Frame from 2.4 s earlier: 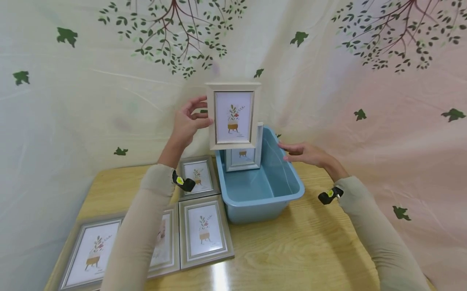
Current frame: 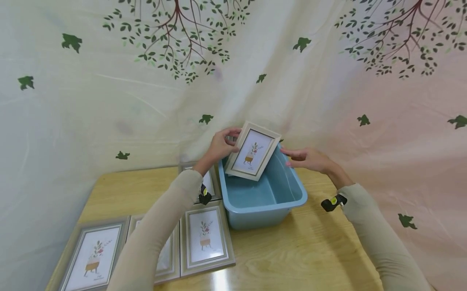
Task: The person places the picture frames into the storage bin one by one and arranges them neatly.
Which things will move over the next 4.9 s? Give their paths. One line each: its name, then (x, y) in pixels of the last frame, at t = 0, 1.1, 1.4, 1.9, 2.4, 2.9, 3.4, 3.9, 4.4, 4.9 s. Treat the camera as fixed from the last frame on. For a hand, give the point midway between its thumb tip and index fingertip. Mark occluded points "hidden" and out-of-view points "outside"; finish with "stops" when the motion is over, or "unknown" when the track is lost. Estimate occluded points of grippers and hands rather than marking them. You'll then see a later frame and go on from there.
cream picture frame with plant print: (252, 151) (250, 155) (250, 157) (249, 158) stops
left hand: (241, 139) (240, 142) (241, 143) (241, 138) (236, 138) (234, 138) (234, 141) (232, 140) (231, 137) (229, 133)

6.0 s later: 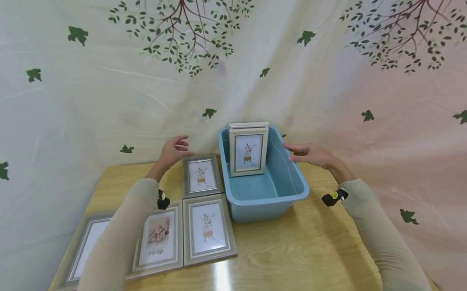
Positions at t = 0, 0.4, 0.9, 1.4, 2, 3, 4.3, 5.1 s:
left hand: (191, 145) (184, 157) (184, 166) (187, 169) (186, 169) (188, 165) (186, 161) (185, 152)

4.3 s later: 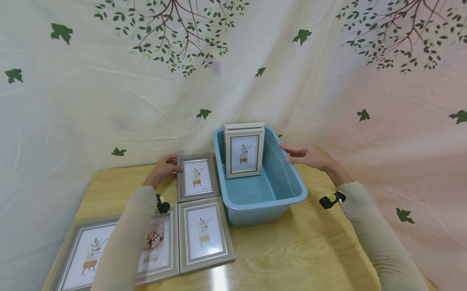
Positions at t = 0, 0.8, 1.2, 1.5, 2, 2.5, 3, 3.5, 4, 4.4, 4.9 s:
silver-grey picture frame with plant print: (197, 177) (196, 172) (196, 170) (194, 170) (186, 166) (181, 155) (181, 138) (190, 129) (201, 119) (225, 119) (246, 127)
left hand: (181, 163) (179, 154) (178, 151) (176, 150) (169, 145) (161, 133) (157, 115) (165, 102) (175, 91) (199, 93) (224, 104)

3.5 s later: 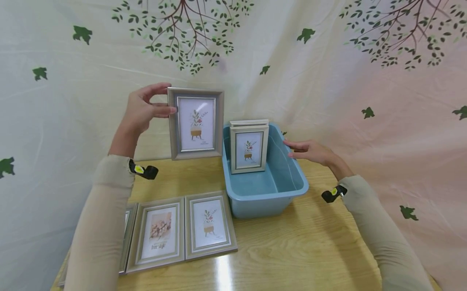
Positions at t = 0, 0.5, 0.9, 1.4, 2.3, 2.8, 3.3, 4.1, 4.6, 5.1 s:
silver-grey picture frame with plant print: (196, 124) (207, 114) (230, 114) (250, 122) (254, 138) (253, 143) (250, 148) (248, 151) stops
left hand: (174, 98) (183, 88) (206, 89) (229, 100) (238, 116) (239, 121) (237, 129) (235, 135) stops

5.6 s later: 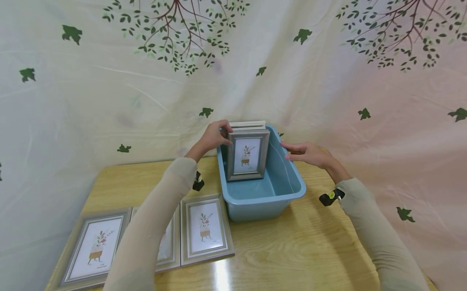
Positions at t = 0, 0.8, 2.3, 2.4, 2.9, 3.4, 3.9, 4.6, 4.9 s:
left hand: (232, 138) (232, 138) (230, 133) (229, 133) (213, 139) (172, 164) (132, 189) (105, 208) (102, 214)

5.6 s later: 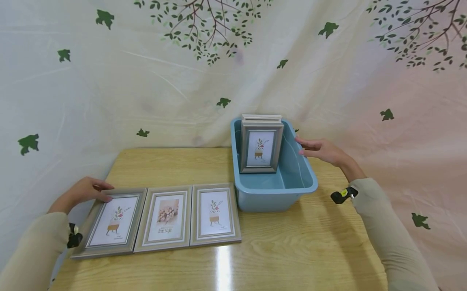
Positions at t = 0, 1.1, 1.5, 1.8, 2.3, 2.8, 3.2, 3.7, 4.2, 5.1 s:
larger silver-grey picture frame with plant print: (114, 221) (113, 217) (113, 215) (113, 211) (114, 202) (115, 188) (123, 172) (148, 158) (165, 149) (180, 147)
left hand: (113, 195) (111, 190) (111, 186) (112, 181) (111, 171) (109, 157) (114, 142) (131, 130) (146, 123) (161, 121)

